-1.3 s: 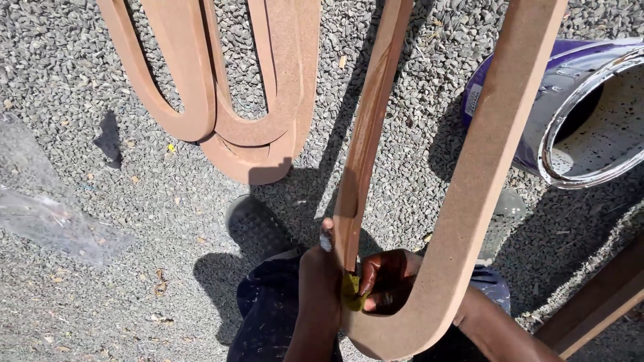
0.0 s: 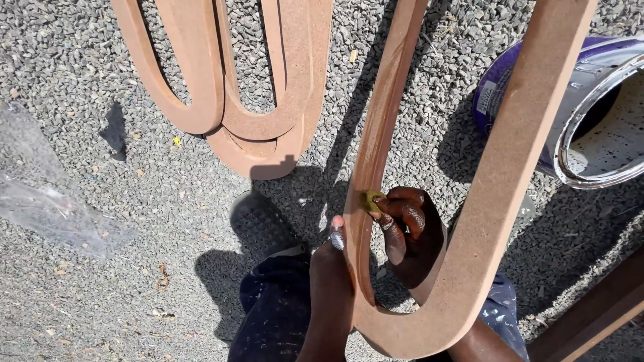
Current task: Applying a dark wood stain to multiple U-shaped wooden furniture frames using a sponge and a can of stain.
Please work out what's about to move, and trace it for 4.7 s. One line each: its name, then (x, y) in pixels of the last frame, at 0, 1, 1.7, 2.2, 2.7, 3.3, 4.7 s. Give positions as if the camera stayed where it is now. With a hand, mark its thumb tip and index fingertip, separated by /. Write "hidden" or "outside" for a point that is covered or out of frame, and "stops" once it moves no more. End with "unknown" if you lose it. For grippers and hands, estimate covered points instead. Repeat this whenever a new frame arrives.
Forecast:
U-shaped wooden frame: (448, 151) (450, 127) (416, 82) (437, 62) (449, 78) (436, 62) (425, 67)
yellow sponge: (372, 202) (382, 246) (602, 136) hidden hidden (624, 81) (620, 122)
left hand: (342, 232)/(348, 263) (333, 200)/(344, 248) (358, 199)/(337, 237) (354, 208)/(353, 214) (386, 232)/(410, 241) (398, 245)/(407, 224) (348, 227)/(377, 258)
right hand: (387, 216)/(378, 212) (379, 235)/(376, 225) (608, 141)/(620, 129) (571, 106)/(581, 91) (603, 108)/(621, 90) (582, 94)/(581, 74) (613, 125)/(616, 122)

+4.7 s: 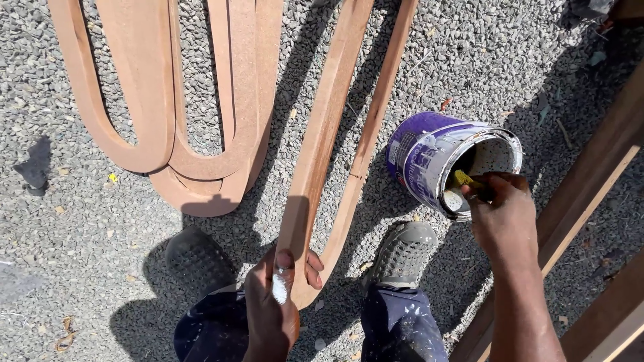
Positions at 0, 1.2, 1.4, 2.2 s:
U-shaped wooden frame: (342, 141) (348, 115) (350, 104) (338, 114)
yellow sponge: (467, 181) (367, 108) (316, 229) (345, 127)
left hand: (287, 258)/(311, 283) (290, 254)/(307, 262) (284, 247)/(298, 268) (281, 236)/(290, 258)
right hand: (462, 183)/(466, 180) (376, 146)/(354, 122) (338, 243)/(309, 226) (354, 165)/(335, 148)

